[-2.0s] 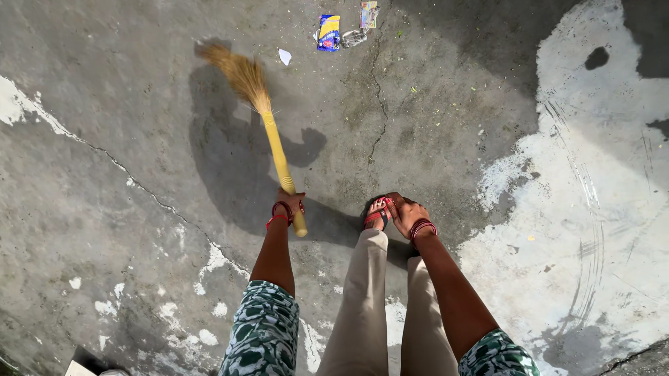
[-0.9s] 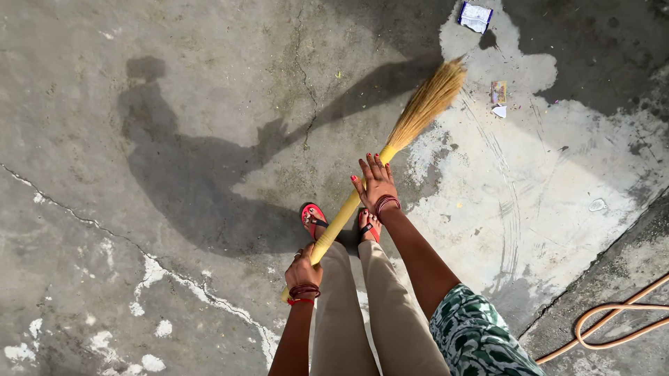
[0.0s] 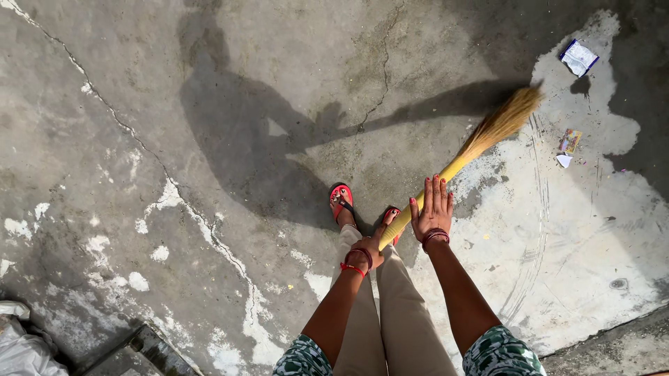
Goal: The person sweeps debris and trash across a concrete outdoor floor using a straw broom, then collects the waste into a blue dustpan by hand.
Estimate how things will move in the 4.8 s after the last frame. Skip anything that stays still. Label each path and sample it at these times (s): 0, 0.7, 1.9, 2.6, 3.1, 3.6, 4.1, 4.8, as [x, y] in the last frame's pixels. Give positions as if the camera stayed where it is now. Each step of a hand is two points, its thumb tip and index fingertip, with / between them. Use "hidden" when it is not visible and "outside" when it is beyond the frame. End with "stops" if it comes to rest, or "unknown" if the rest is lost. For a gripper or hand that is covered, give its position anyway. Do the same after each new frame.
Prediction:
straw broom with yellow handle: [455, 167] [258, 167] [288, 230] [351, 119] [404, 99] outside outside [460, 31]
blue and yellow snack wrapper: [578, 57] [578, 57] [578, 57] [578, 57] [578, 57] [578, 57] [578, 57] outside
green leafy sprig: hidden hidden hidden hidden outside outside outside [610, 46]
left hand: [377, 254]/[380, 225] [303, 239]/[288, 232] [318, 313]/[306, 301] [331, 238]/[320, 221] [342, 193]/[341, 178] [261, 94]/[248, 89] [301, 74]/[296, 63] [316, 77]/[324, 59]
right hand: [410, 202]/[423, 183] [394, 205]/[400, 190] [372, 265]/[381, 251] [404, 179]/[414, 158] [391, 136]/[402, 118] [331, 30]/[343, 2] [359, 34]/[376, 13] [402, 36]/[421, 36]

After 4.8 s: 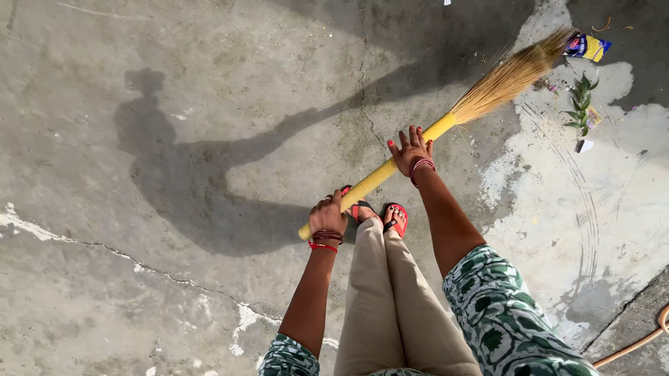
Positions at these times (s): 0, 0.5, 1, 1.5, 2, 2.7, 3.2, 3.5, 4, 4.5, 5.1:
straw broom with yellow handle: [439, 127] [226, 155] [355, 137] [268, 93] [269, 58] outside outside outside outside outside outside
blue and yellow snack wrapper: [587, 47] [574, 49] stops
left hand: [339, 216]/[338, 200] [285, 245]/[272, 241] [341, 231]/[336, 223] [254, 214]/[239, 197] [258, 159]/[251, 144] [189, 113]/[159, 89] [265, 110]/[259, 78] [272, 83]/[277, 63] outside [245, 41]/[245, 24] [294, 23]/outside
right hand: [390, 147]/[403, 133] [368, 180]/[377, 163] [368, 187]/[379, 168] [303, 150]/[315, 129] [301, 133]/[315, 113] [274, 32]/[288, 16] [304, 17]/[321, 8] [311, 24]/[333, 11] outside outside outside

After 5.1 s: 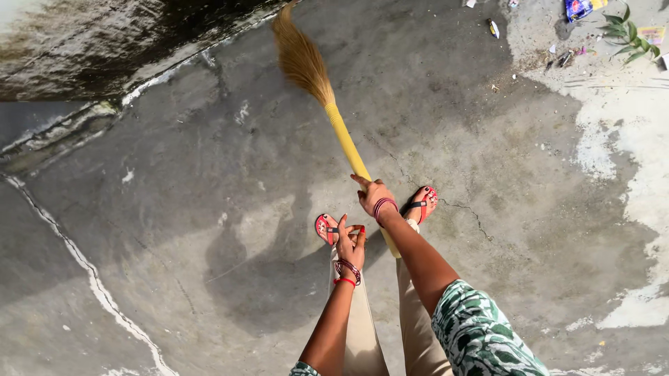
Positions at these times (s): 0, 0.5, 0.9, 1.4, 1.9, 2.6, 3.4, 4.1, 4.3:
straw broom with yellow handle: [339, 125] [514, 85] [438, 114] [642, 94] [522, 116] outside [558, 207] outside [597, 129]
left hand: [363, 231]/[345, 216] [400, 177]/[381, 165] [421, 158]/[404, 145] [438, 162]/[420, 148] [459, 180]/[443, 172] [531, 193]/[514, 190] [549, 204]/[535, 203] [588, 177]/[573, 179] [589, 160]/[574, 165]
right hand: [362, 194]/[356, 174] [472, 157]/[485, 133] [460, 192]/[450, 176] [597, 163]/[605, 146] [510, 223]/[510, 203] outside [609, 272]/[585, 253] [668, 207]/outside [625, 200]/[607, 179]

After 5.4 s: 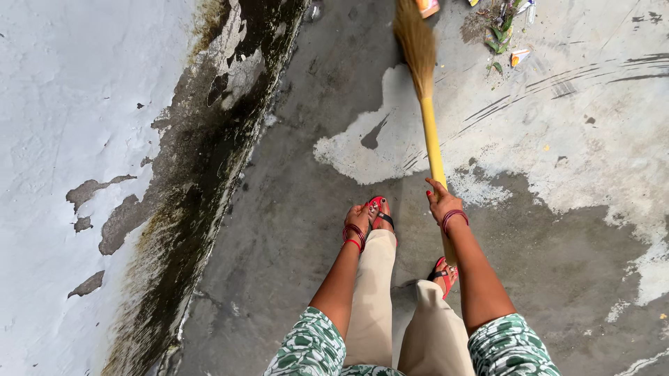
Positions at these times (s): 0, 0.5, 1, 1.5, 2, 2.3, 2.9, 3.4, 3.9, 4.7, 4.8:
straw broom with yellow handle: [429, 120] [370, 93] outside outside outside [435, 13] [433, 138] [468, 173] [447, 116] [633, 76] [653, 49]
orange juice carton: [426, 6] outside outside stops
left hand: [368, 200]/[368, 204] [348, 164]/[352, 170] [359, 95]/[361, 104] [364, 67]/[367, 75] [365, 43]/[362, 53] [338, 45]/[335, 55] [342, 97]/[340, 102] [338, 128]/[335, 133] [352, 94]/[348, 100] [414, 36]/[410, 46] [423, 44]/[418, 55]
right hand: [425, 193]/[425, 179] [385, 160]/[396, 135] [402, 60]/[417, 45] outside [403, 54]/[431, 48] [388, 106]/[416, 96] [410, 201]/[432, 190] [383, 214]/[407, 221] [380, 152]/[400, 157] [543, 122]/[559, 128] [576, 99]/[581, 105]

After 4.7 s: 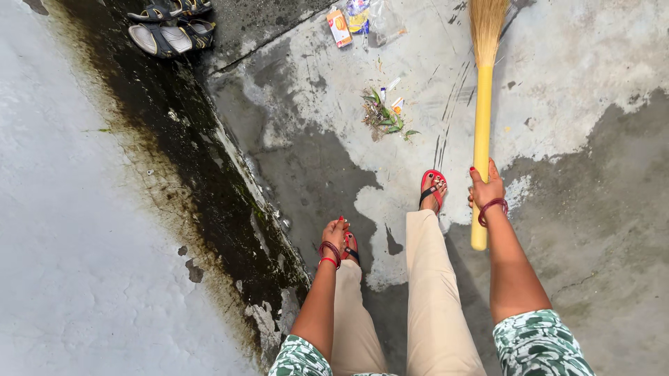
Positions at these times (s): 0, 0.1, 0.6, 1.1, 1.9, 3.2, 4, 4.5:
straw broom with yellow handle: [484, 94] [473, 70] [587, 39] [419, 37] [486, 134] [491, 277] [497, 123] [598, 1]
blue and yellow snack wrapper: [358, 19] [358, 19] [358, 19] [371, 50] [391, 98] [388, 92] stops
clear plastic bag: [385, 26] [385, 26] [385, 26] [369, 52] [390, 111] [379, 115] stops
left hand: [343, 215]/[347, 218] [352, 212]/[357, 216] [421, 183]/[422, 186] [405, 192]/[409, 195] [404, 227]/[406, 229] [385, 248]/[388, 251] [407, 220]/[411, 221] [458, 176]/[461, 179]
right hand: [470, 173]/[485, 159] [470, 141]/[479, 131] outside [466, 72]/[472, 52] [531, 192]/[538, 166] [463, 268]/[444, 267] [486, 184]/[491, 185] [568, 73]/[571, 81]

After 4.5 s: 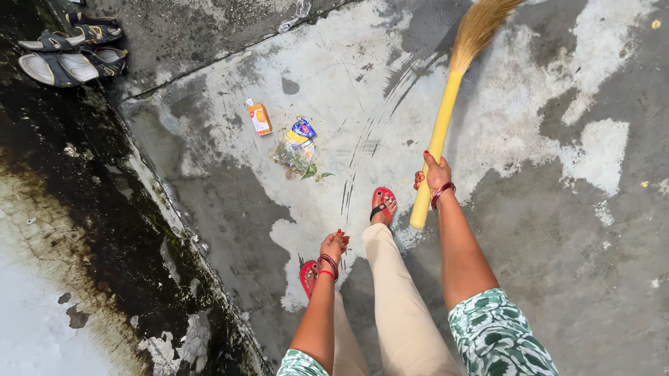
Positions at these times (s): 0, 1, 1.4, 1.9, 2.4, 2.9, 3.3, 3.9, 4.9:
straw broom with yellow handle: [448, 99] [352, 21] [311, 45] outside [396, 41] [314, 9] [215, 23] outside outside
crumpled clear plastic strip: [296, 15] [214, 53] [181, 69] [217, 109] [217, 109] [217, 109] [217, 109] hidden hidden
left hand: [340, 227]/[345, 228] [322, 157]/[329, 159] [316, 123]/[323, 127] [330, 128]/[337, 131] [421, 103]/[427, 105] [385, 120]/[391, 120] [362, 116]/[370, 112] [296, 157]/[306, 151] outside
right hand: [423, 156]/[428, 161] [435, 53]/[431, 25] [380, 57]/[375, 34] [459, 13]/[463, 25] [487, 56]/[480, 33] [387, 6]/outside [286, 18]/outside outside outside

